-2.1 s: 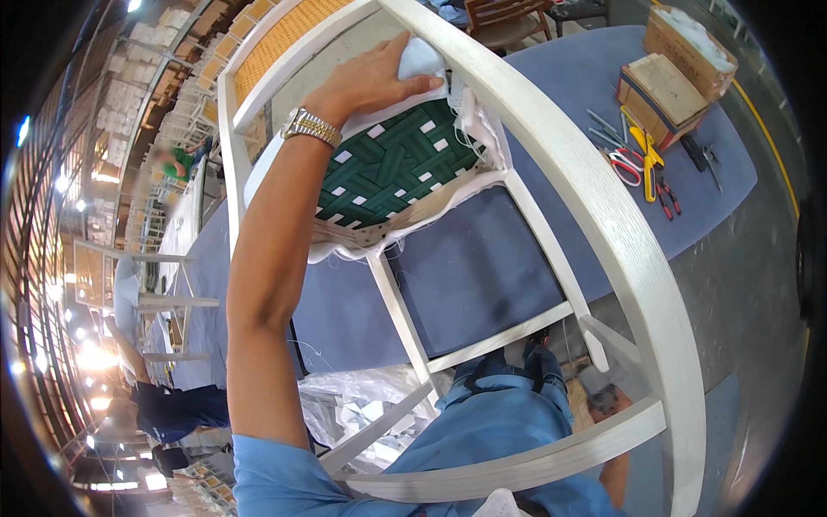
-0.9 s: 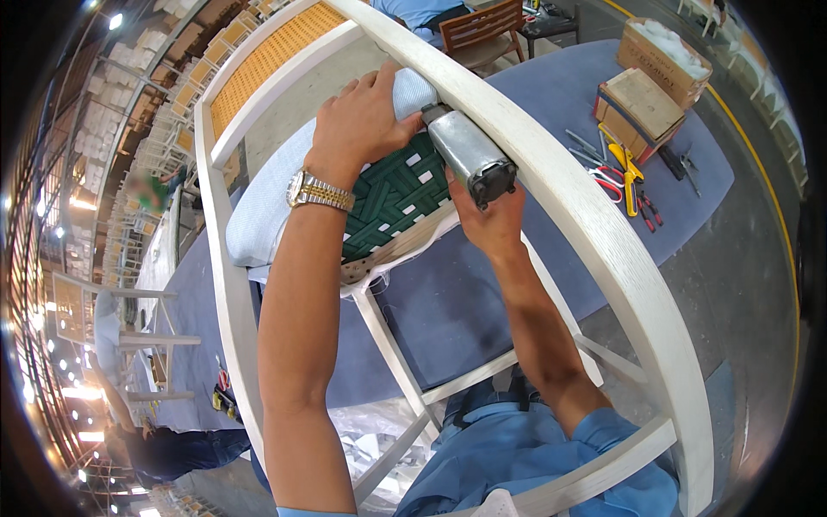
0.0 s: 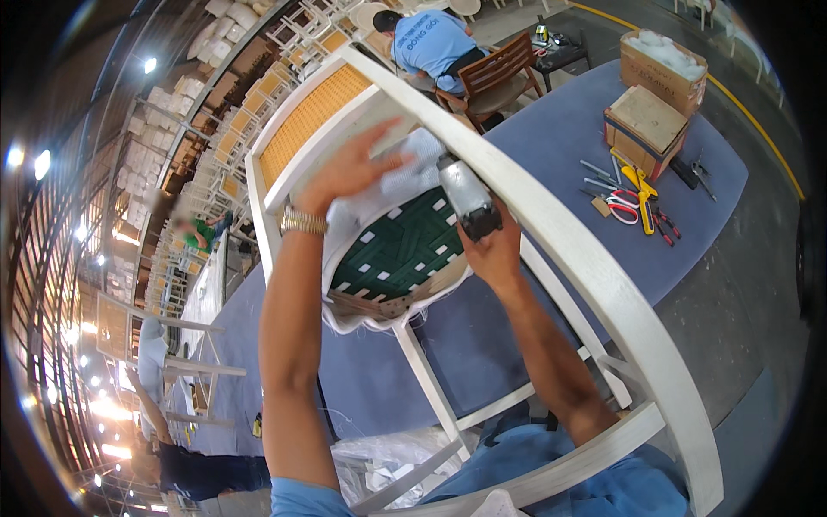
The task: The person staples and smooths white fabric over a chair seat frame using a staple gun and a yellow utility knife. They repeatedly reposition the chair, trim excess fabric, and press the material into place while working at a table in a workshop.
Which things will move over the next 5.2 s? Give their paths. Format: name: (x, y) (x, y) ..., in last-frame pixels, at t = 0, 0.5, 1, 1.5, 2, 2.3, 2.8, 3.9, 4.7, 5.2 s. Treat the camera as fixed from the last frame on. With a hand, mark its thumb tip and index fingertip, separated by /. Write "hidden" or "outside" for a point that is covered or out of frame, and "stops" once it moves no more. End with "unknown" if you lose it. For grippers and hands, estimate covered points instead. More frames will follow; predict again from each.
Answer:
white wooden chair with cane back and padded seat: (394, 246) (393, 249) (388, 253) (387, 260) (391, 256) (387, 263) (389, 260) (384, 260) (380, 266) (386, 258)
silver pneumatic staple gun: (467, 196) (471, 196) (442, 218) (435, 221) (466, 204) (435, 228) (426, 233) (444, 229) (409, 249) (470, 229)
left hand: (411, 164)/(400, 119) (422, 174)/(409, 131) (408, 186)/(398, 130) (407, 198)/(410, 136) (408, 180)/(393, 143) (398, 200)/(383, 143) (395, 201)/(385, 144) (392, 201)/(374, 152) (376, 214)/(370, 153) (367, 150)/(357, 124)
right hand: (459, 219)/(474, 199) (462, 217)/(468, 201) (438, 239)/(445, 214) (438, 246)/(443, 215) (447, 234)/(455, 213) (432, 257)/(432, 229) (425, 261)/(429, 229) (429, 263)/(432, 240) (407, 270)/(408, 250) (455, 261)/(465, 229)

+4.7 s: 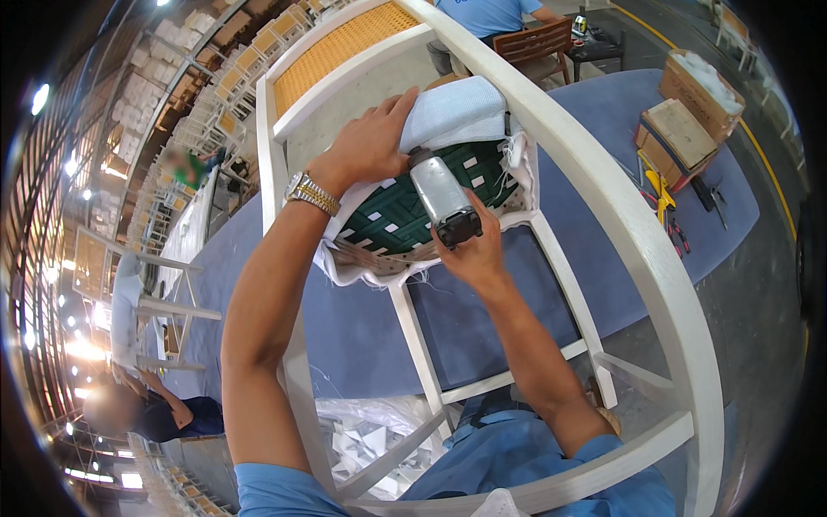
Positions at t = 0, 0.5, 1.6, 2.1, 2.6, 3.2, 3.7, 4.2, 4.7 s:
white wooden chair with cane back and padded seat: (401, 213) (412, 204) (400, 208) (407, 214) (421, 200) (433, 201) (452, 199) (442, 216) (517, 222)
silver pneumatic staple gun: (443, 199) (509, 191) (434, 205) (431, 203) (500, 291) (505, 303) stops
left hand: (407, 156)/(413, 88) (419, 80)/(405, 55) (399, 156)/(403, 93) (410, 157)/(405, 96) (403, 149)/(371, 119) (492, 126)/(477, 78) (484, 119)/(470, 73) (466, 106)/(461, 71) (504, 167)/(518, 141)
right hand: (434, 222)/(441, 200) (487, 222)/(504, 190) (426, 229)/(433, 200) (427, 231)/(437, 192) (484, 300)/(490, 281) (561, 392)/(565, 375) (577, 384)/(581, 371) (602, 425)/(608, 413) (672, 256)/(671, 242)

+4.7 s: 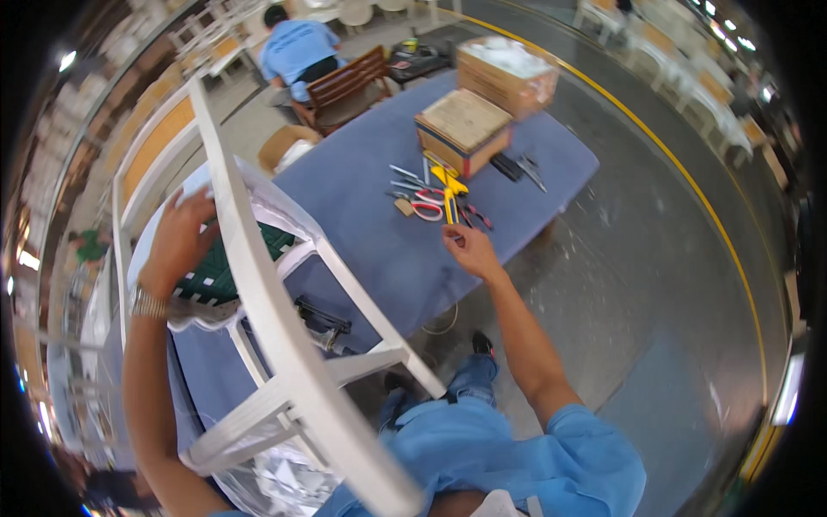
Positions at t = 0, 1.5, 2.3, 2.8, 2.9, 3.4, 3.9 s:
white wooden chair with cane back and padded seat: (233, 265) (187, 328) (157, 334) (178, 306) (183, 307) (190, 271) (212, 256)
left hand: (212, 232)/(220, 210) (230, 358)/(236, 374) (192, 386)/(181, 360) (171, 370)/(162, 346) (150, 333)/(142, 311) (179, 226)/(178, 194) (225, 199)/(215, 168)
right hand: (446, 241)/(446, 229) (412, 151)/(413, 155) (143, 78)/(144, 68) (144, 196)/(146, 189) (150, 191)/(153, 184) (168, 145)/(172, 137) (221, 159)/(221, 149)

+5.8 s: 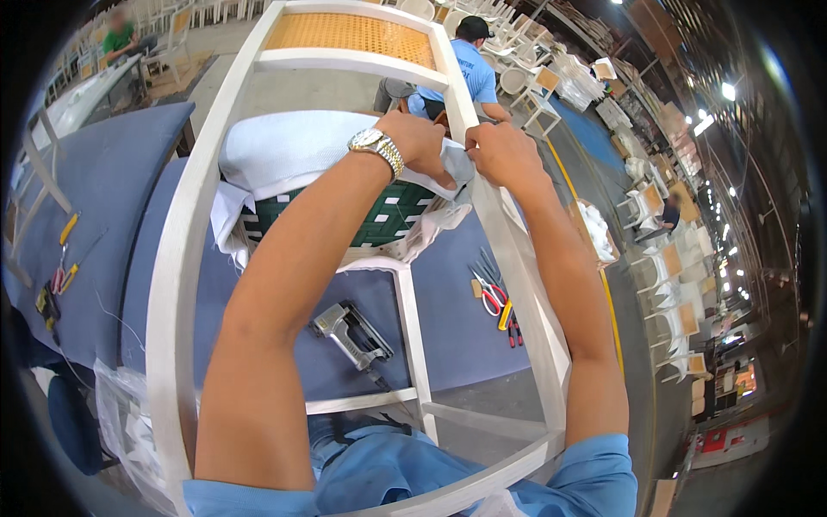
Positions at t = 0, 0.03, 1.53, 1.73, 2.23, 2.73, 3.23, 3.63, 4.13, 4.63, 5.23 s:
white wooden chair with cane back and padded seat: (349, 217) (349, 217) (368, 208) (348, 218) (348, 217) (336, 223) (336, 222) (347, 214) (338, 209) stops
yellow-handled screwdriver-like staple remover: hidden hidden hidden hidden hidden (439, 451) (371, 349) (385, 271) (391, 215) (370, 227) (381, 228)
left hand: (449, 192)/(431, 141) (448, 192)/(430, 141) (335, 155)/(336, 104) (320, 164)/(314, 112) (322, 160)/(319, 109) (340, 162)/(337, 112) (319, 171)/(313, 118) (347, 142)/(334, 106) (351, 170)/(355, 106) (343, 171)/(350, 107) (348, 165)/(347, 105)
right hand: (477, 154)/(477, 150) (477, 154)/(476, 150) (508, 319)/(521, 308) (492, 313)/(502, 304) (485, 337)/(496, 327) (429, 447)/(438, 433) (365, 365)/(371, 343) (383, 296)/(393, 267) (389, 239)/(395, 216) (371, 241)/(383, 222) (381, 247)/(395, 227)

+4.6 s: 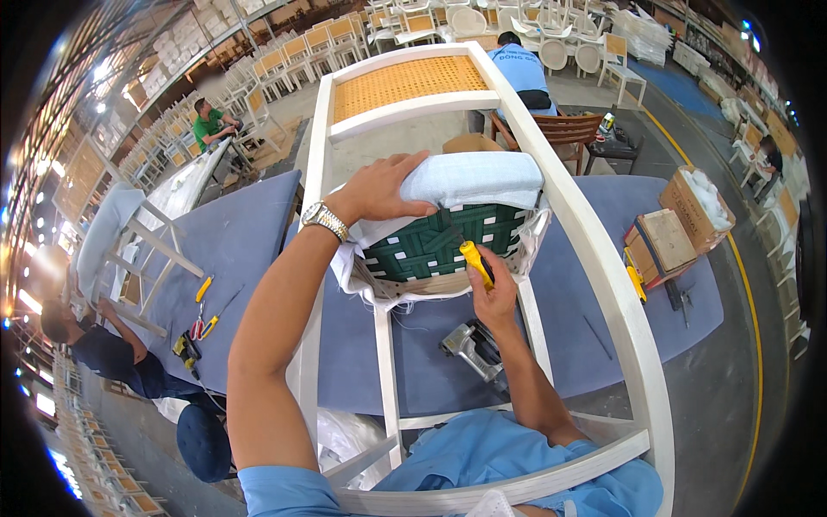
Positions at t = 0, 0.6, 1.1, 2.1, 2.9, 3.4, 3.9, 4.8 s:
right hand: (472, 267)/(480, 248) (481, 271)/(490, 250) (480, 259)/(480, 245) (463, 265)/(473, 252) (467, 258)/(465, 249) (464, 259)/(472, 245) (468, 257)/(482, 241) (471, 255)/(454, 258)

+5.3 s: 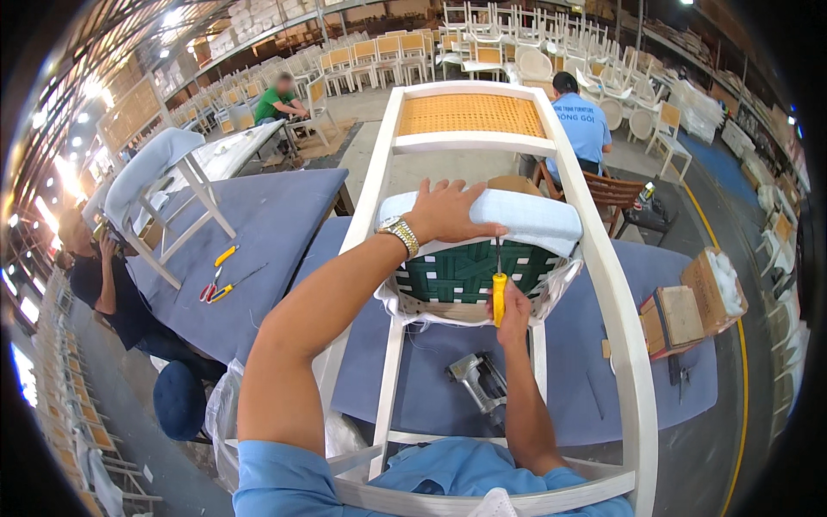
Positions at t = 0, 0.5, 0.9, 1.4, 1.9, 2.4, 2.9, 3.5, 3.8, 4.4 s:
white wooden chair with cane back and padded seat: (472, 274) (472, 273) (471, 273) (470, 272) (472, 273) (462, 279) (462, 279) (460, 289) (468, 291) (462, 295)
silver pneumatic staple gun: (477, 381) (477, 381) (477, 381) (477, 381) (477, 381) (477, 381) (477, 381) (463, 385) (456, 394) (416, 442)
yellow-handled screwdriver-like staple remover: (499, 284) (522, 276) (528, 274) (525, 265) (504, 285) (528, 382) (561, 368) (548, 382) stops
left hand: (499, 236)/(478, 185) (482, 231)/(474, 185) (481, 231)/(474, 185) (491, 233)/(472, 186) (499, 236)/(478, 184) (521, 215)/(526, 206) (240, 376)/(240, 380) (294, 507)/(336, 489) outside outside
right hand: (509, 280)/(494, 291) (502, 287)/(512, 285) (510, 285)/(521, 280) (511, 273)/(517, 278) (516, 265)/(492, 298) (555, 356)/(537, 363) (558, 365)/(576, 356) (466, 398)/(472, 382) (471, 427)/(479, 416) (510, 469)/(520, 457)

